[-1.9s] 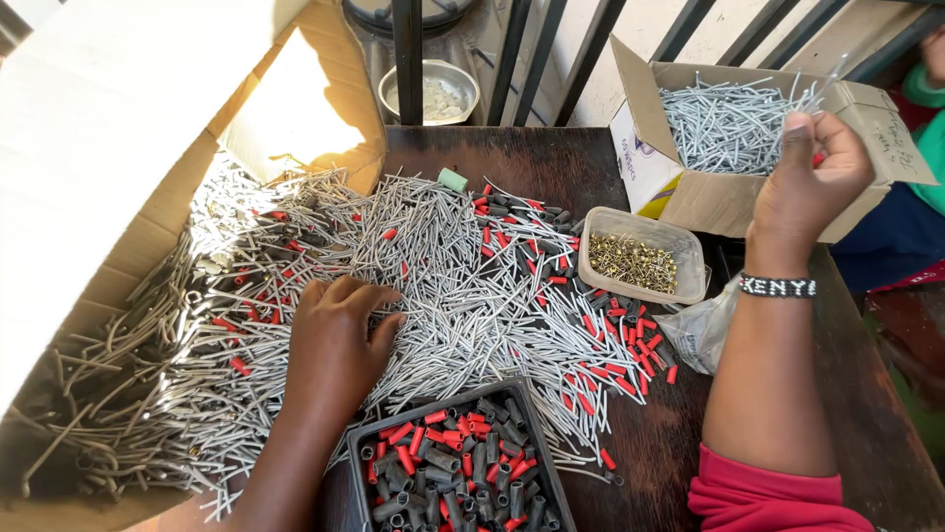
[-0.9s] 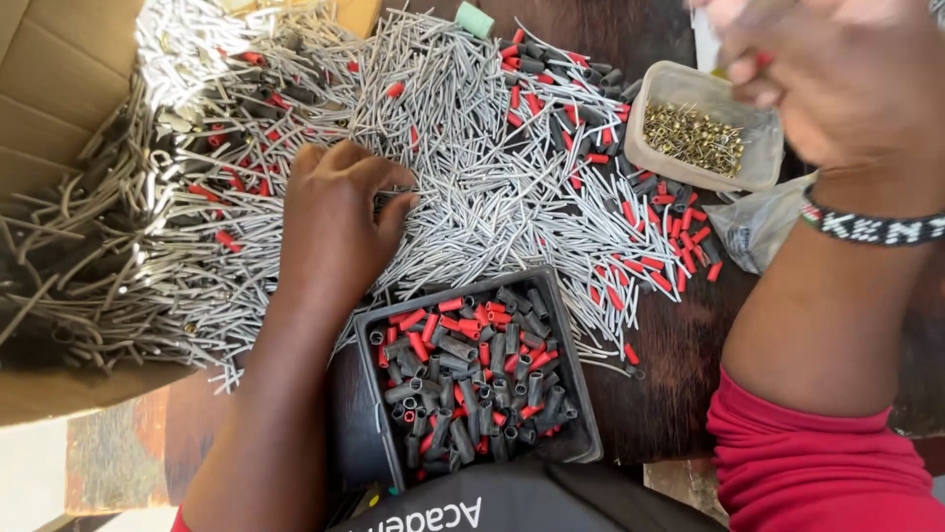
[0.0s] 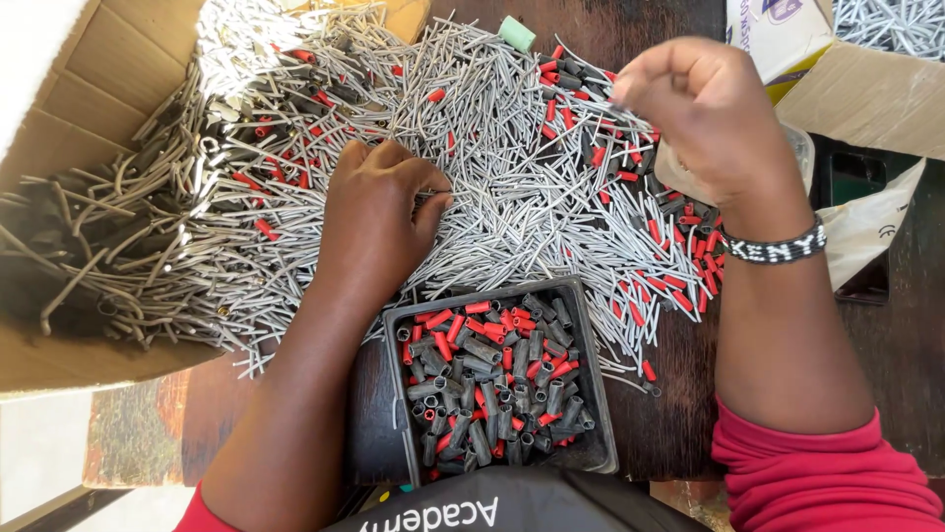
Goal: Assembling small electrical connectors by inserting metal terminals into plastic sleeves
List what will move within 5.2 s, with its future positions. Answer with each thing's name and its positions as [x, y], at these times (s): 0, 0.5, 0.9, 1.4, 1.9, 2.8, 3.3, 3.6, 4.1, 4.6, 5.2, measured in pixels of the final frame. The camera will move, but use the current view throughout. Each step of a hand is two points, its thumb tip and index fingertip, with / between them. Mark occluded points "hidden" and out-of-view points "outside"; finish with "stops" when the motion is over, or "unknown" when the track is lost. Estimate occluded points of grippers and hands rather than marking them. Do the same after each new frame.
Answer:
bunch of red and black sleeves: [667, 126] [611, 142] [590, 140] [586, 141] [598, 136] [563, 158] [456, 316] [472, 313] hidden hidden hidden
left hand: [447, 199]/[448, 193] [448, 199]/[446, 191] [445, 196]/[444, 193] [446, 198]/[444, 195] [446, 199]/[443, 191] [447, 201]/[440, 194] [426, 199]/[436, 195] [435, 200]/[438, 195] stops
right hand: [617, 86]/[618, 92] [600, 140]/[596, 152] [583, 149]/[615, 163] [570, 163]/[586, 156] [578, 104]/[577, 105] [553, 170]/[545, 164] [452, 326]/[441, 331] [472, 322]/[471, 341] [516, 295]/[497, 279] [542, 263]/[525, 241] [590, 147]/[589, 160]

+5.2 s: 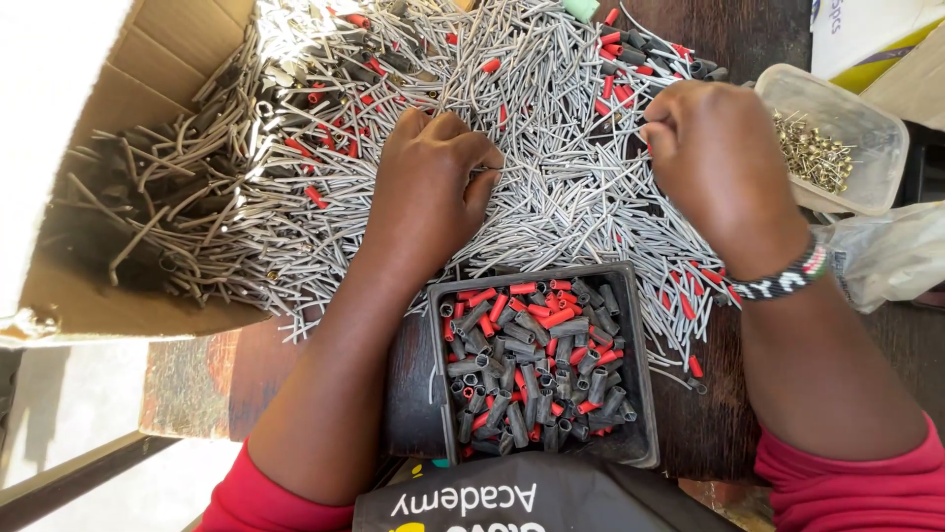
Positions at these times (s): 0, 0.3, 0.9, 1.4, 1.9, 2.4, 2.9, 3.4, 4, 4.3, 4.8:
bunch of red and black sleeves: hidden [655, 125] [657, 123] [653, 124] [678, 117] hidden hidden hidden hidden [781, 1] [748, 32]
right hand: [653, 126]/[650, 140] [662, 140]/[662, 120] [670, 137]/[655, 114] [657, 135]/[645, 118] [654, 121]/[639, 124] outside [732, 32]/[739, 35] [729, 35]/[794, 61] [711, 60]/[735, 66] outside [709, 66]/[712, 67]

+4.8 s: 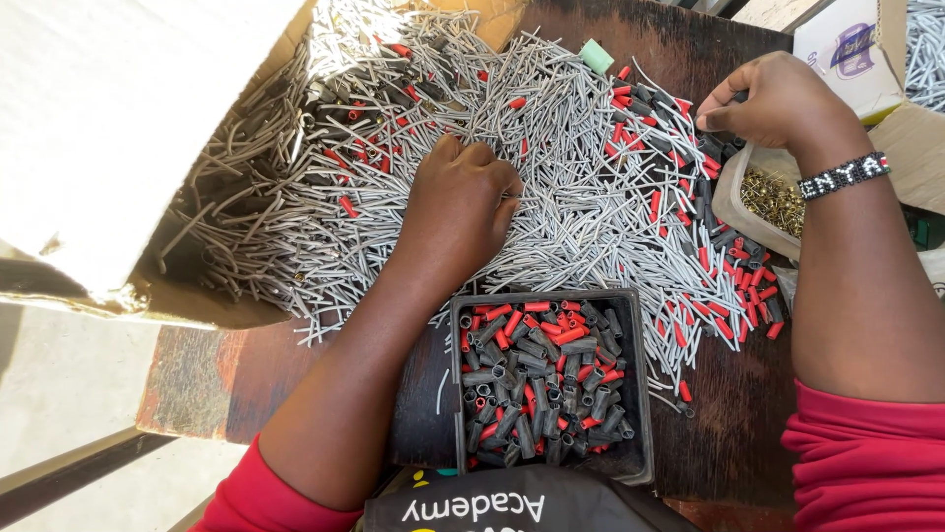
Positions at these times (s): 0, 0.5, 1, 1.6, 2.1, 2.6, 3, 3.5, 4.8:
bunch of red and black sleeves: [738, 98] hidden hidden [661, 291] [673, 304] hidden hidden hidden hidden
right hand: [704, 122]/[706, 124] [712, 134]/[726, 131] [717, 131]/[757, 121] [624, 324]/[608, 286] [669, 307]/[624, 294] [698, 283]/[701, 293] [711, 297]/[699, 289] [720, 299]/[701, 293] [698, 294]/[694, 297]

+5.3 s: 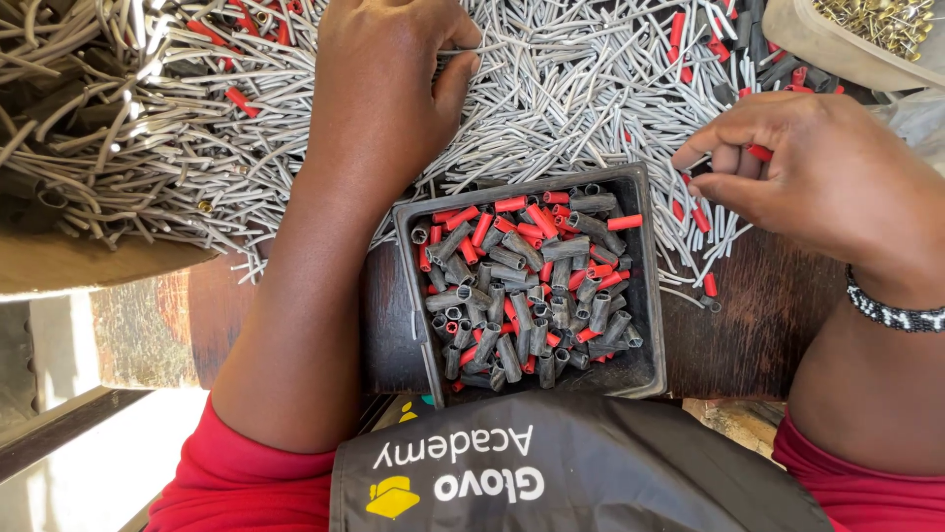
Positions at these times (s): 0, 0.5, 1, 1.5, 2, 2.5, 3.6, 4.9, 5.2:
bunch of red sleeves: [759, 151] [769, 149] [760, 148] [780, 130] [754, 170] [775, 121] [721, 173] hidden hidden
right hand: [696, 184]/[682, 170] [720, 180]/[703, 178] [705, 177]/[703, 176] [743, 151]/[753, 144] [699, 225]/[725, 219] [741, 146]/[754, 149] [706, 212]/[704, 209] [726, 247]/[748, 256] [736, 271]/[742, 256]

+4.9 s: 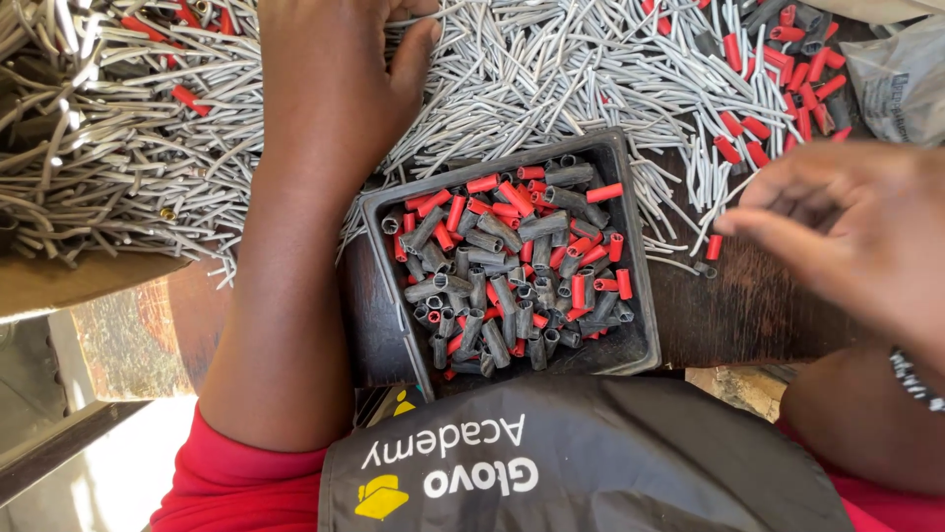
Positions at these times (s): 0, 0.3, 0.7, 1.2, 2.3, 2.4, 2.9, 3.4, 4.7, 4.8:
bunch of red sleeves: hidden hidden hidden [774, 111] [803, 85] [833, 79] [753, 52] hidden outside [666, 32]
left hand: [431, 30]/[419, 14] [429, 30]/[418, 21] [423, 29]/[419, 18] [429, 18]/[423, 4] [438, 10]/[432, 7] [436, 11]/[430, 6] [433, 12]/[424, 5] [429, 28]/[412, 13] [137, 107]/[163, 74] [162, 105]/[169, 74]
right hand: [714, 212]/[737, 219] [727, 236]/[733, 219] [762, 125]/[734, 128] [730, 125]/[729, 115] [752, 123]/[754, 127] [818, 77]/[804, 89] [677, 39]/[651, 45] outside outside outside/[642, 8]

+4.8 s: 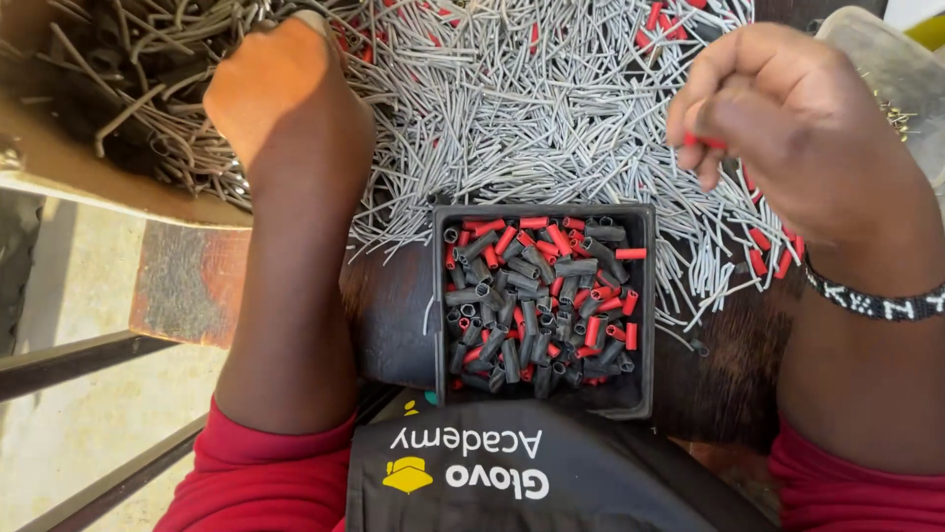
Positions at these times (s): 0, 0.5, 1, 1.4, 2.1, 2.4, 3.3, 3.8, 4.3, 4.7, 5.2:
left hand: [303, 101]/[315, 81] [470, 145]/[488, 127] [529, 103]/[537, 78] [487, 62]/[491, 50] outside outside outside [536, 28]/[527, 22] [541, 28]/[532, 23] [570, 20]/[559, 18] [582, 24]/[574, 20]
right hand: [703, 116]/[691, 123] [625, 204]/[571, 181] outside [650, 28]/[648, 4] [682, 20]/[680, 13] outside outside [701, 20]/outside [682, 47]/[678, 12] [693, 17]/[680, 1] [695, 39]/[675, 21]

